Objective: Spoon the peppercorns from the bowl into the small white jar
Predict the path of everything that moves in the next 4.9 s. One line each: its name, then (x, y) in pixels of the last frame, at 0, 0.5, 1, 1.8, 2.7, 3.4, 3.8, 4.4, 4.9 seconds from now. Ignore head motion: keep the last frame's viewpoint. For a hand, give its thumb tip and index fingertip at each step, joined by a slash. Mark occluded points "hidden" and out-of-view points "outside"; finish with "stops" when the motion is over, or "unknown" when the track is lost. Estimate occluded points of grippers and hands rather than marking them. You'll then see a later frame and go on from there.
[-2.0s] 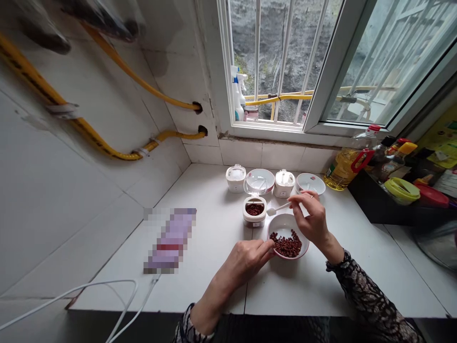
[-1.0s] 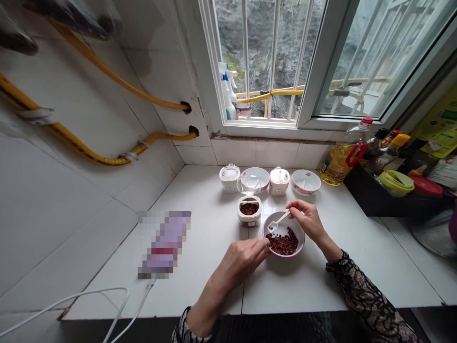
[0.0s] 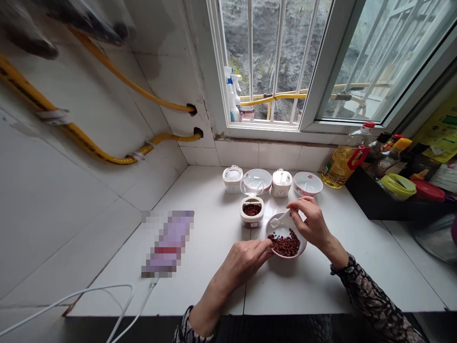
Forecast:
small white plastic spoon: (281, 218) (280, 226) (281, 225) (265, 202) (279, 226) (281, 224) (274, 206) (259, 212) (269, 210)
right hand: (291, 208)/(285, 211) (289, 214)/(283, 217) (292, 212)/(286, 214) (279, 200)/(273, 201) (287, 216)/(281, 218) (291, 214)/(286, 215) (287, 201)/(283, 202) (274, 209)/(264, 212) (284, 206)/(280, 206)

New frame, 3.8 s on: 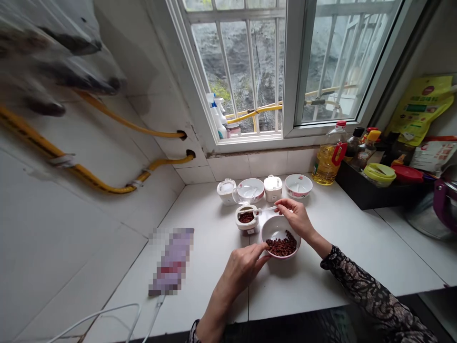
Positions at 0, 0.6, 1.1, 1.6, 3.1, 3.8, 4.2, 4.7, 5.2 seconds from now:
small white plastic spoon: (266, 210) (252, 218) (261, 214) (273, 227) (273, 224) (258, 215) (276, 220) (274, 227) (272, 221)
right hand: (277, 203)/(274, 205) (265, 212)/(256, 216) (274, 207)/(270, 208) (277, 217)/(273, 221) (281, 212)/(277, 212) (271, 214)/(263, 216) (283, 211)/(276, 214) (279, 214)/(273, 219) (281, 210)/(275, 213)

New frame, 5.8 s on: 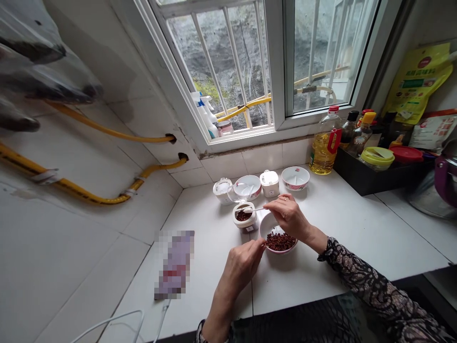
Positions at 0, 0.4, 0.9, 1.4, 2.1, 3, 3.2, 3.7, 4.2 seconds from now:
small white plastic spoon: (254, 210) (277, 217) (273, 222) (273, 220) (253, 213) (272, 224) (272, 222) (266, 212) (255, 209)
right hand: (269, 208)/(261, 210) (281, 207)/(276, 211) (281, 210)/(274, 214) (283, 209)/(277, 211) (268, 211)/(259, 214) (279, 211)/(272, 216) (281, 209)/(274, 214) (275, 202)/(271, 204) (268, 206)/(261, 209)

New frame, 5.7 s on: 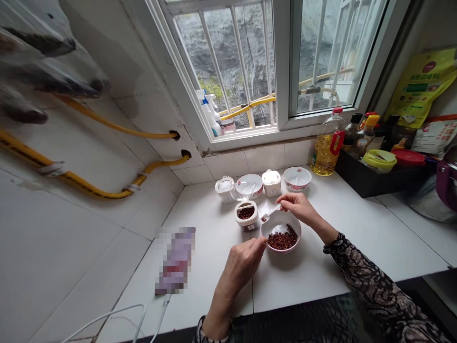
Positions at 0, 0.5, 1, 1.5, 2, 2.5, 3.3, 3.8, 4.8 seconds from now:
small white plastic spoon: (271, 213) (255, 210) (276, 216) (273, 225) (279, 221) (277, 221) (256, 209) (277, 213) (273, 226)
right hand: (279, 202)/(276, 204) (267, 207)/(261, 209) (284, 205)/(277, 209) (281, 211)/(274, 217) (284, 209)/(279, 215) (287, 209)/(279, 213) (269, 207)/(262, 209) (284, 203)/(278, 207) (280, 212)/(274, 218)

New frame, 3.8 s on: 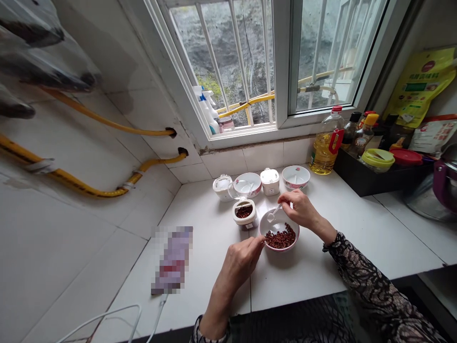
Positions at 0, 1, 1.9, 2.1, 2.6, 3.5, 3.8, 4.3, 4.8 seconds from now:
small white plastic spoon: (275, 212) (272, 225) (269, 213) (257, 201) (273, 209) (274, 218) (264, 204) (268, 207) (272, 226)
right hand: (283, 202)/(277, 206) (278, 211)/(272, 217) (279, 204)/(274, 205) (270, 197)/(264, 198) (281, 198)/(275, 202) (283, 207)/(278, 210) (276, 198)/(271, 200) (279, 198)/(274, 201) (278, 212)/(273, 219)

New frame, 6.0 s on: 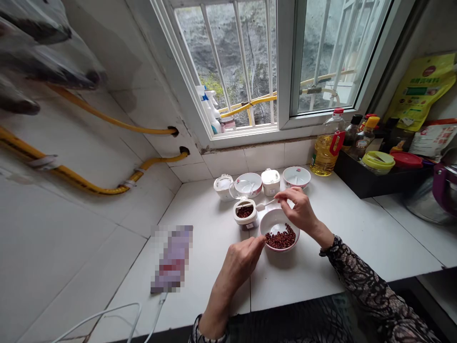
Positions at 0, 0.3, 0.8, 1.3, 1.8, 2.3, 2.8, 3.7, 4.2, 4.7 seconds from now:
small white plastic spoon: (267, 204) (279, 222) (275, 220) (273, 223) (276, 221) (277, 221) (276, 221) (273, 212) (273, 222) (273, 216)
right hand: (280, 198)/(273, 200) (282, 212)/(278, 217) (281, 209)/(275, 214) (280, 211)/(274, 215) (283, 208)/(277, 213) (282, 209)/(276, 214) (283, 209)/(278, 212) (282, 202)/(276, 205) (281, 209)/(275, 214) (282, 206)/(277, 208)

